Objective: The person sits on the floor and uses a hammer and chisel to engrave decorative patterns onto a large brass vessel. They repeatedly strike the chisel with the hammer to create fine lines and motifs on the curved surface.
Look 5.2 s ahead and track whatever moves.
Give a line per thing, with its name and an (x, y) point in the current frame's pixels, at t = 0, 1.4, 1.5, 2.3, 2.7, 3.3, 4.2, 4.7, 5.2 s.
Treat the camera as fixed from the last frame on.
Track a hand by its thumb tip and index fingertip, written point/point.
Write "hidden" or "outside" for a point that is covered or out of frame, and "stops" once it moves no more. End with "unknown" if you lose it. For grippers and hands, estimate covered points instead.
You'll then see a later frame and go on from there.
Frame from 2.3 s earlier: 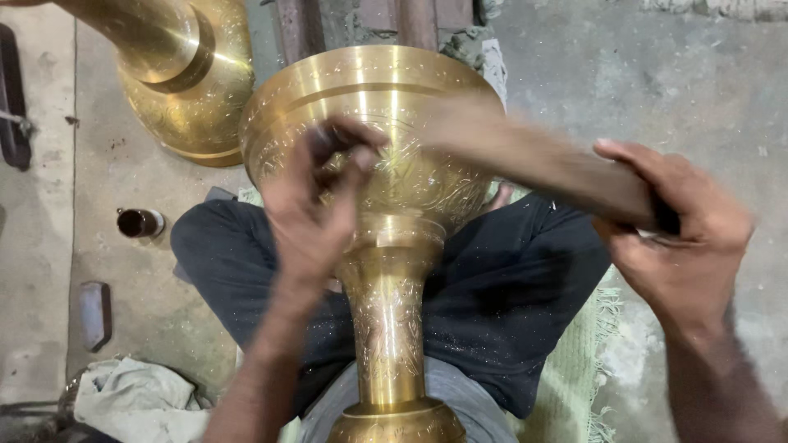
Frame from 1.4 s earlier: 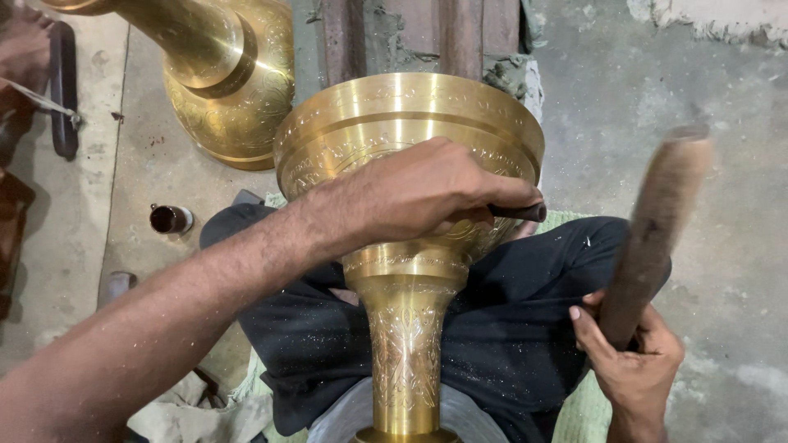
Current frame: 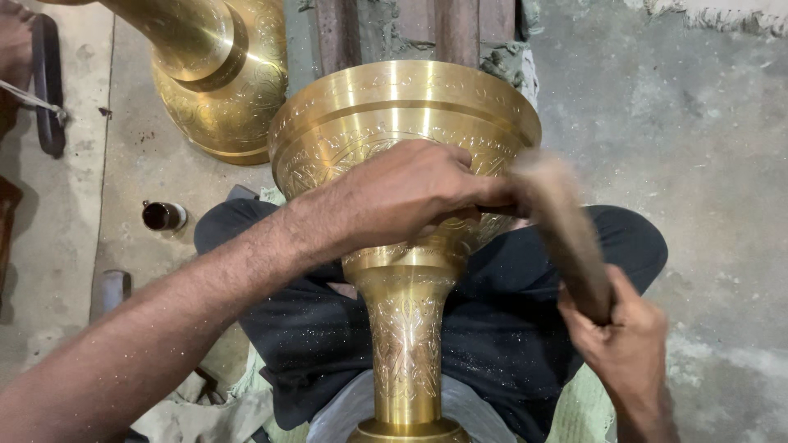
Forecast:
wooden hammer stick: (566, 240) (696, 227) (570, 219) (568, 224) (569, 229) (687, 180) (618, 224) (697, 235) (635, 184)
dark metal chisel: (495, 208) (503, 197) (500, 199) (493, 204) (494, 199) (509, 186) (500, 193) (498, 201) (503, 171)
left hand: (484, 205)/(518, 196) (481, 192)/(521, 179) (483, 193)/(522, 179) (483, 204)/(518, 187) (478, 204)/(519, 189) (496, 190)/(530, 166) (492, 198)/(520, 176) (485, 200)/(522, 184) (496, 181)/(532, 158)
right hand: (565, 291)/(578, 293) (580, 280)/(592, 272) (574, 287)/(585, 275) (573, 282)/(582, 279) (577, 280)/(588, 271) (596, 273)/(604, 271) (589, 265)/(601, 258) (585, 270)/(597, 266) (574, 264)/(593, 253)

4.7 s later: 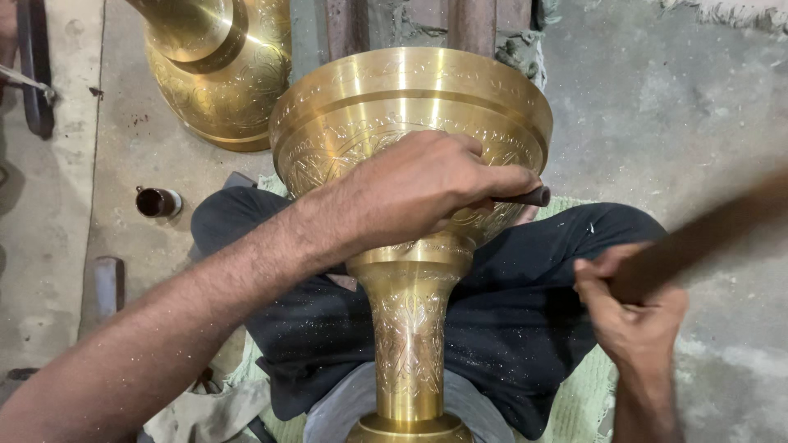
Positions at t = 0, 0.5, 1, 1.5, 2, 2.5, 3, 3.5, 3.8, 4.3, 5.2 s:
wooden hammer stick: (708, 236) (645, 182) (709, 195) (625, 201) (713, 237) (604, 217) (616, 224) (667, 197) (701, 187) (642, 208) (675, 179)
dark metal chisel: (508, 197) (516, 166) (520, 175) (518, 185) (517, 190) (511, 191) (508, 171) (522, 171) (521, 169) (515, 176) (522, 168)
left hand: (495, 195)/(535, 180) (507, 176)/(547, 154) (508, 183)/(542, 158) (504, 189)/(542, 165) (496, 189)/(535, 169) (495, 198)/(525, 174) (499, 182)/(537, 168) (506, 167)/(551, 152) (507, 176)/(544, 152) (498, 179)/(531, 163) (505, 168)/(549, 148)
right hand: (591, 268)/(604, 265) (579, 262)/(598, 251) (600, 251)/(608, 250) (600, 254)/(610, 243) (591, 258)/(602, 256) (585, 260)/(593, 261) (589, 267)/(604, 270) (601, 272)/(615, 255) (611, 251)/(618, 245) (614, 248)/(624, 246) (605, 246)/(622, 242)

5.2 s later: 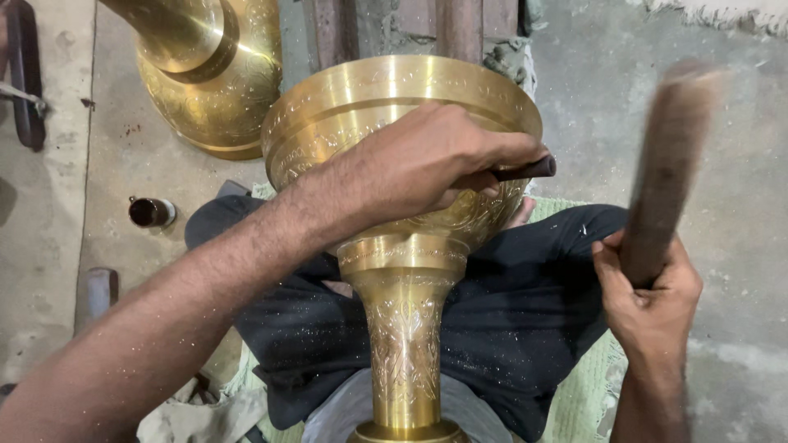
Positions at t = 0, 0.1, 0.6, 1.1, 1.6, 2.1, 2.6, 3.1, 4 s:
wooden hammer stick: (665, 178) (707, 169) (603, 194) (663, 212) (765, 79) (433, 77) (389, 140) (348, 126) (403, 102)
dark metal chisel: (513, 171) (512, 169) (510, 149) (317, 110) (307, 146) (317, 189) (318, 200) (338, 183) (322, 187)
left hand: (496, 171)/(539, 151) (498, 175)/(540, 152) (491, 149)/(539, 128) (325, 136)/(325, 95) (328, 158)/(317, 128) (337, 178)/(308, 158) (335, 180)/(325, 167) (344, 180)/(351, 173) (335, 183)/(327, 165)
right hand: (598, 247)/(615, 243) (601, 245)/(618, 244) (591, 253)/(603, 246) (585, 279)/(600, 267) (693, 249)/(727, 217) (553, 123)/(502, 51) (490, 121)/(385, 70) (462, 126)/(390, 82) (539, 136)/(454, 66)

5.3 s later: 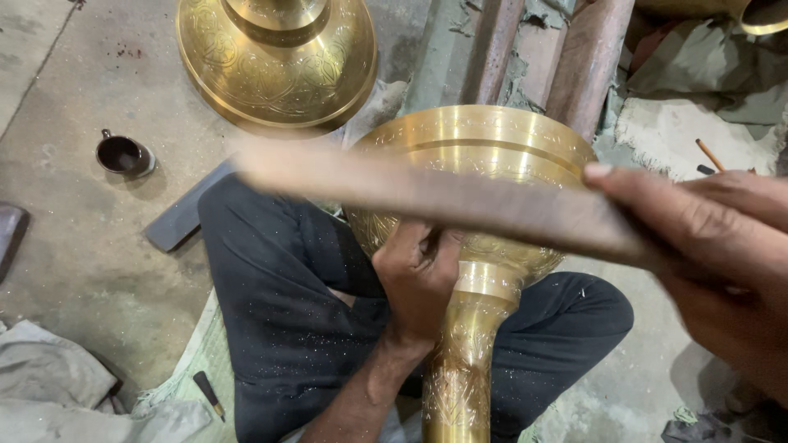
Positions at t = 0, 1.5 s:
wooden hammer stick: (474, 203) (515, 216)
right hand: (638, 229)/(603, 176) (631, 218)/(579, 172)

